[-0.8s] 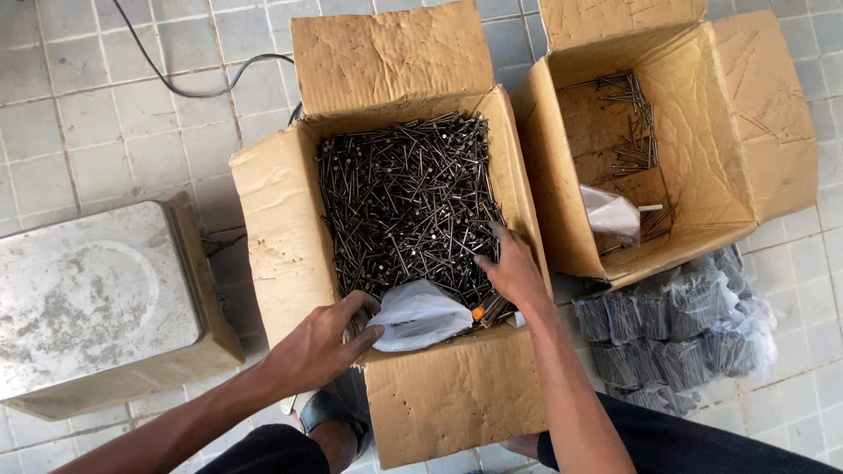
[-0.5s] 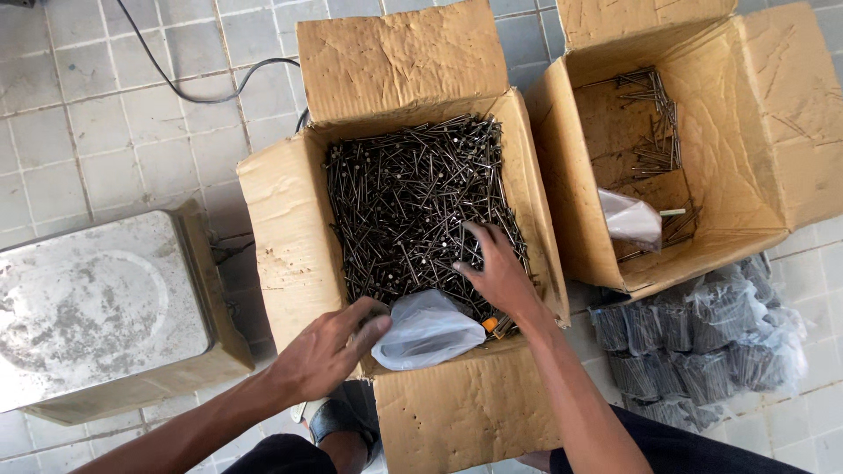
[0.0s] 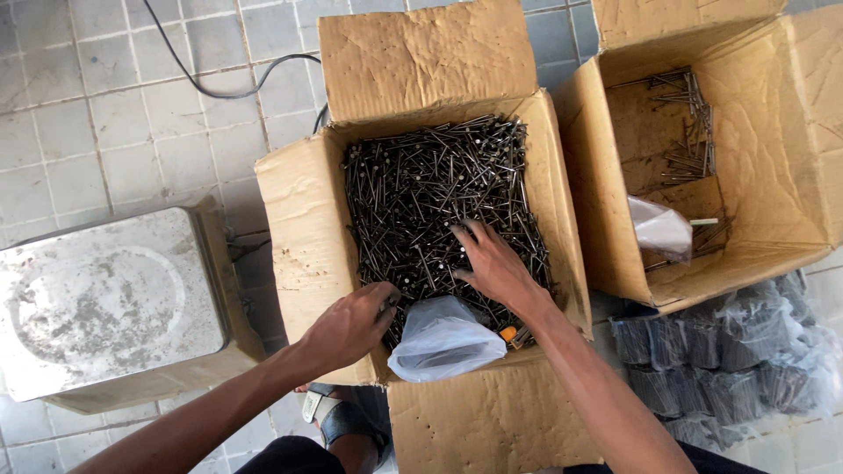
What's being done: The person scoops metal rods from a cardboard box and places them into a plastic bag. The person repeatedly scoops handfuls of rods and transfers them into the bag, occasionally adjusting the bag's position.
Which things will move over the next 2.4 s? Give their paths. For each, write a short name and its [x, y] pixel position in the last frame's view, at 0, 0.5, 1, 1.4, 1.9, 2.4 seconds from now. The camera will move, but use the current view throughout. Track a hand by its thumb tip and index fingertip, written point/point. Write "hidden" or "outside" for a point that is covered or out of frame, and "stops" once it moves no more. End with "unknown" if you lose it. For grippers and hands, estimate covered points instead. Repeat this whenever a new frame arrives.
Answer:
left hand: [393, 318]/[398, 304] [405, 309]/[409, 292] [411, 292]/[413, 271] [413, 287]/[414, 266] stops
right hand: [454, 276]/[453, 234] [426, 226]/[424, 178] [418, 217]/[424, 169] [420, 214]/[424, 172] [416, 217]/[424, 184] [418, 215]/[420, 185]

